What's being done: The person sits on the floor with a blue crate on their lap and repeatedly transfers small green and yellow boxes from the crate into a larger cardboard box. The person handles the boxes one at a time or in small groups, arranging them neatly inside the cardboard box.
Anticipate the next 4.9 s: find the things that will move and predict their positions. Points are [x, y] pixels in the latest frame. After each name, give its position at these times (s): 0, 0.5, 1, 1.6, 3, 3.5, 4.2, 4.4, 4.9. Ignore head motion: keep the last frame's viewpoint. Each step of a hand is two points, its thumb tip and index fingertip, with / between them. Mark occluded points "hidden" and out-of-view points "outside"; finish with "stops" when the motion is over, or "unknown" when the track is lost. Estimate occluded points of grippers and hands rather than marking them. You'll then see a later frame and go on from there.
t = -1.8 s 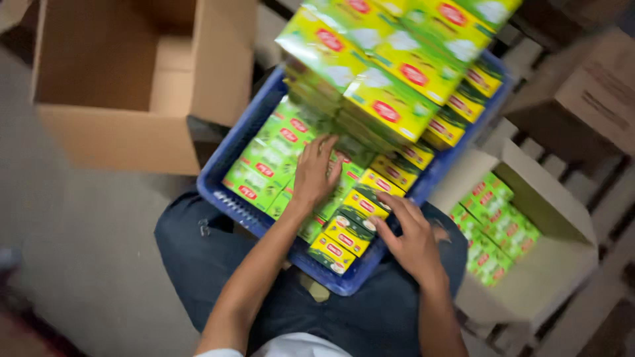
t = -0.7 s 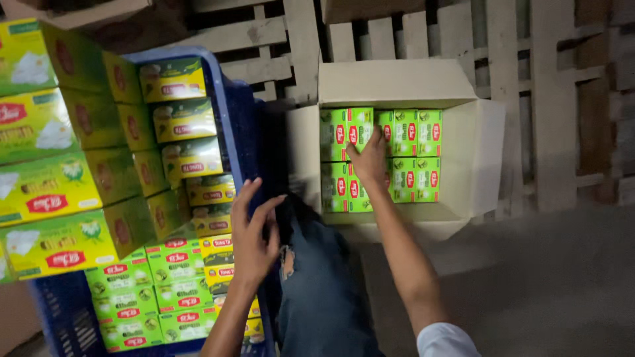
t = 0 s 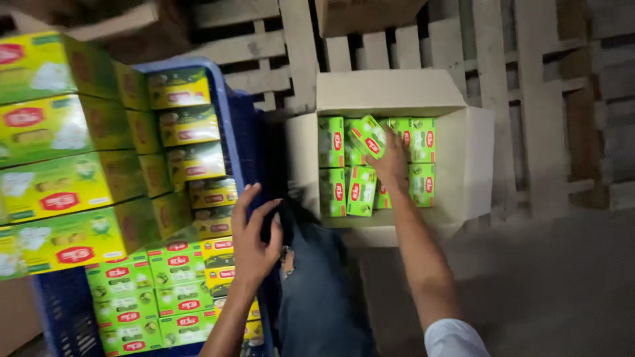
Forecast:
small green tea box: [369, 137] [382, 156] [187, 302] [117, 276] [84, 262] [66, 273] [78, 269] stops
left hand: [275, 218]/[279, 202] [256, 241]/[262, 227] [195, 319]/[127, 302] [117, 292]/[91, 268] [86, 273]/[76, 265] [88, 292]/[71, 275] [253, 216]/[261, 200] [253, 216]/[268, 202] [258, 217]/[270, 208]
right hand: [368, 155]/[384, 123] [386, 183]/[401, 141] [219, 311]/[180, 269] [175, 290]/[136, 260] [174, 294]/[154, 267] [238, 222]/[230, 198] [355, 184]/[383, 165] [349, 178]/[369, 158] [359, 175]/[376, 142]

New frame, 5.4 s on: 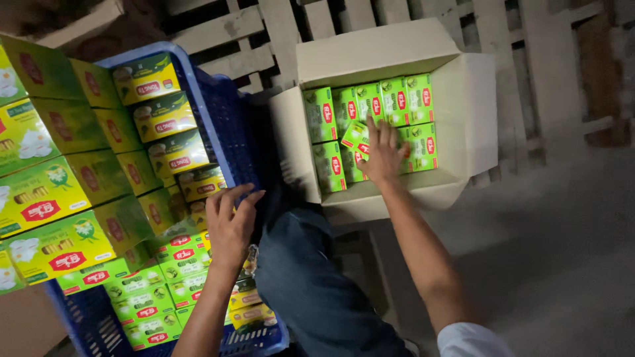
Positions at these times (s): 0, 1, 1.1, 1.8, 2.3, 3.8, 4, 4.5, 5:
small green tea box: [360, 140] [240, 253] [220, 277] [139, 287] [163, 244] [155, 245] stops
left hand: [251, 202]/[263, 192] [236, 268]/[191, 235] [234, 283]/[184, 251] [167, 274]/[138, 264] [183, 251]/[166, 229] [133, 260]/[81, 273] [131, 266]/[73, 278] [150, 258]/[97, 262] [218, 251]/[206, 237]
right hand: [359, 163]/[370, 117] [295, 246]/[258, 201] [271, 264]/[227, 224] [194, 275]/[183, 241] [195, 277]/[186, 243] [179, 302]/[165, 272] [176, 299]/[162, 273] [182, 289]/[170, 266] [319, 227]/[312, 212]

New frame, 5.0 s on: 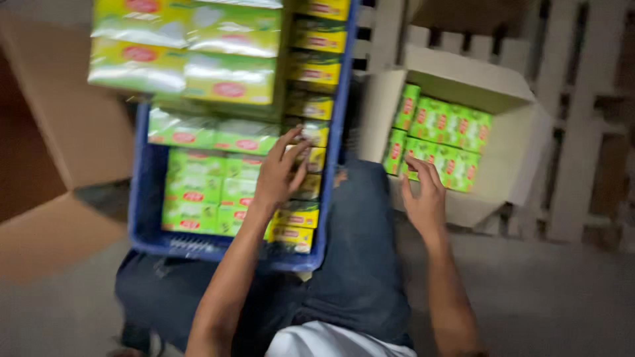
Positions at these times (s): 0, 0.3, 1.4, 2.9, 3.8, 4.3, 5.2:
small green tea box: [394, 152] [394, 152] [407, 142] [271, 180] [179, 162] stops
left hand: [307, 162]/[311, 142] [360, 129]/[371, 114] [360, 119]/[377, 111] [276, 196]/[263, 148] [181, 166]/[185, 142] [190, 166]/[191, 136] [209, 161]/[199, 134]
right hand: [404, 174]/[407, 158] [438, 172]/[444, 160] [389, 152]/[425, 137] [283, 198]/[268, 155] [265, 176]/[265, 139] [266, 178]/[264, 144] [274, 174]/[271, 144]

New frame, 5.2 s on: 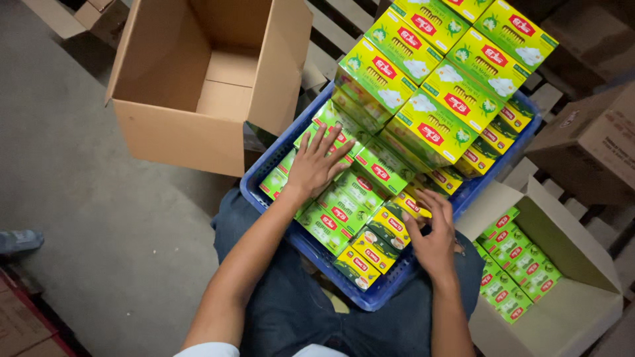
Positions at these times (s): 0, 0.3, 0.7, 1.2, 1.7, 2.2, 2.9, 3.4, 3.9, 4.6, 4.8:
small green tea box: [499, 223] [499, 223] [499, 223] [499, 223] [499, 223] [499, 223] [508, 222] [501, 239] [548, 248] [401, 216] [382, 211]
left hand: [348, 167]/[354, 142] [349, 160]/[353, 133] [348, 155]/[353, 131] [349, 157]/[351, 132] [434, 220]/[459, 211] [493, 224]/[512, 218] [499, 222]/[515, 218] [496, 223]/[511, 221] [489, 231]/[509, 220] [383, 235]/[407, 194] [369, 228]/[390, 189]
right hand: [405, 215]/[418, 191] [411, 211]/[425, 191] [404, 213]/[417, 191] [421, 219]/[436, 198] [475, 279]/[487, 269] [481, 253]/[489, 254] [486, 229]/[520, 231] [485, 254]/[514, 254] [530, 273]/[573, 264] [400, 245]/[421, 207] [382, 238]/[402, 198]

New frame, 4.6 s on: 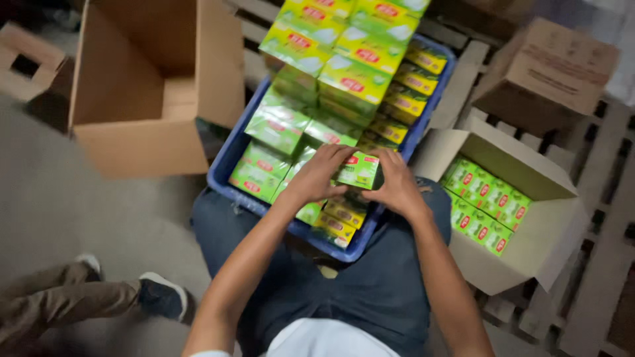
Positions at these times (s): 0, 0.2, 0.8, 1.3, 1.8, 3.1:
small green tea box: [355, 170] [337, 169] [323, 153] stops
left hand: [346, 192]/[355, 150] [331, 189]/[340, 149] [313, 166]/[329, 138] [314, 164]/[333, 140] [319, 163]/[334, 140] [295, 167]/[321, 128]
right hand: [361, 196]/[368, 155] [342, 192]/[350, 151] [400, 145]/[408, 138] [398, 152]/[407, 143] [392, 152]/[404, 141] [375, 154]/[385, 138]

